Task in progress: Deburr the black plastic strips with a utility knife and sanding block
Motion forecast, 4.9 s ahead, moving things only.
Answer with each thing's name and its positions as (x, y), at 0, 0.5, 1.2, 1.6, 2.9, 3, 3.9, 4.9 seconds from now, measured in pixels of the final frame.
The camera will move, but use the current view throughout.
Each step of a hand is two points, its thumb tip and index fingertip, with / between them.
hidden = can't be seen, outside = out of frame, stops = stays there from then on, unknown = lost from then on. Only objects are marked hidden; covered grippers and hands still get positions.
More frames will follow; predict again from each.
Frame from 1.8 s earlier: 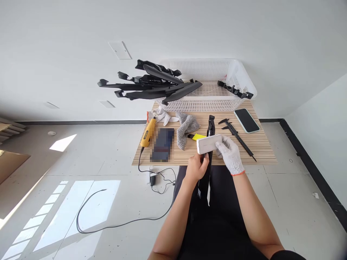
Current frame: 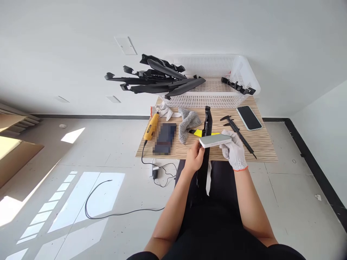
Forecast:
white and grey sanding block: (215, 140) (215, 136) (217, 131) (213, 133) (213, 135) (222, 132) (212, 135) (211, 135)
left hand: (203, 145)/(204, 148) (203, 145)/(201, 151) (207, 145)/(203, 151) (207, 145)/(203, 150) (210, 148)/(204, 152) (209, 148)/(204, 152) (202, 144)/(202, 150) (203, 143)/(202, 149)

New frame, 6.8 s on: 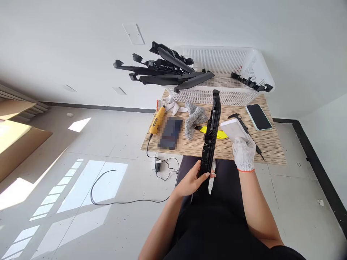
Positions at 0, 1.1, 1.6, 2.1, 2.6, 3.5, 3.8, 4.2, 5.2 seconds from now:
long black plastic strip: (210, 141) (213, 146) (213, 145) (215, 145) (213, 153) (213, 153) (213, 153) (213, 153) (217, 148)
white and grey sanding block: (234, 131) hidden hidden (217, 136) (216, 138) (214, 138) (215, 138) (214, 138) (222, 139)
left hand: (209, 173)/(210, 168) (218, 158)/(215, 156) (215, 157)/(213, 153) (221, 164)/(211, 152) (204, 166)/(196, 146) (179, 129)/(165, 121) (179, 130)/(165, 120) (192, 153)/(191, 157) (226, 168)/(222, 166)

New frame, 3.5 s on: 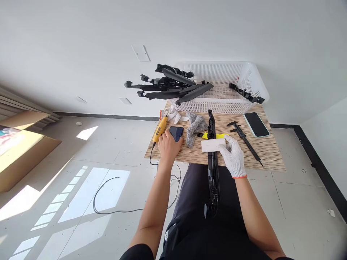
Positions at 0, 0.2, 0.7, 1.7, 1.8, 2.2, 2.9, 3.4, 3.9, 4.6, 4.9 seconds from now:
long black plastic strip: (213, 160) (213, 160) (213, 160) (217, 155) (219, 153) (215, 142) (218, 143) (218, 143) (218, 143) stops
white and grey sanding block: (214, 145) (214, 145) (213, 145) (221, 147) (225, 143) (223, 133) (224, 136) (225, 136) (226, 136) (229, 135) (234, 134)
left hand: (181, 137)/(167, 129) (180, 138)/(167, 128) (193, 161)/(192, 164) (225, 175)/(221, 173) (225, 170)/(221, 170) (219, 156)/(216, 157) (213, 155)/(212, 153) stops
right hand: (220, 144)/(224, 136) (220, 145)/(225, 136) (220, 145)/(225, 136) (233, 144)/(233, 137) (234, 142)/(235, 136) (233, 136)/(234, 132) (235, 139)/(238, 133) (237, 138)/(239, 133) (239, 138)/(241, 134) stops

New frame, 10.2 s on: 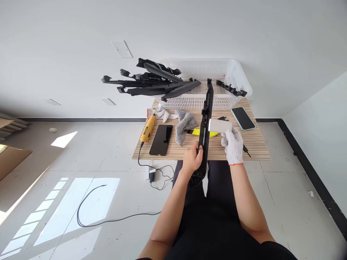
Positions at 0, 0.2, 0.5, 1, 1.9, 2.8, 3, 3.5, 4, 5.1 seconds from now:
white and grey sanding block: (220, 126) (217, 127) (222, 126) (220, 129) (221, 128) (220, 132) (216, 134) (219, 133) (219, 132) (218, 134)

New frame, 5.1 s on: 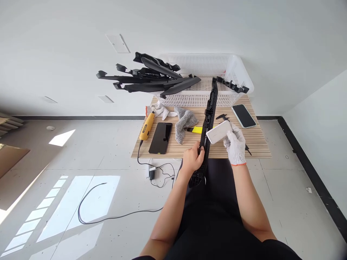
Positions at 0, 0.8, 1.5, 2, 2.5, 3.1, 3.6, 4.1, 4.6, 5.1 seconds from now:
white and grey sanding block: (219, 132) (209, 153) (208, 154) (213, 149) (220, 135) (210, 133) (214, 127) (213, 127) (209, 131) (208, 131)
left hand: (202, 148)/(202, 149) (201, 147)/(202, 149) (201, 145)/(201, 149) (207, 150)/(200, 152) (202, 147)/(202, 147) (203, 145)/(200, 137) (206, 148)/(201, 140) stops
right hand: (225, 133)/(225, 124) (215, 143)/(212, 136) (213, 141)/(212, 137) (216, 137)/(216, 135) (229, 131)/(226, 126) (218, 132)/(218, 135) (218, 128)/(220, 134) (217, 128)/(220, 123) (216, 128)/(217, 124) (215, 128)/(214, 127)

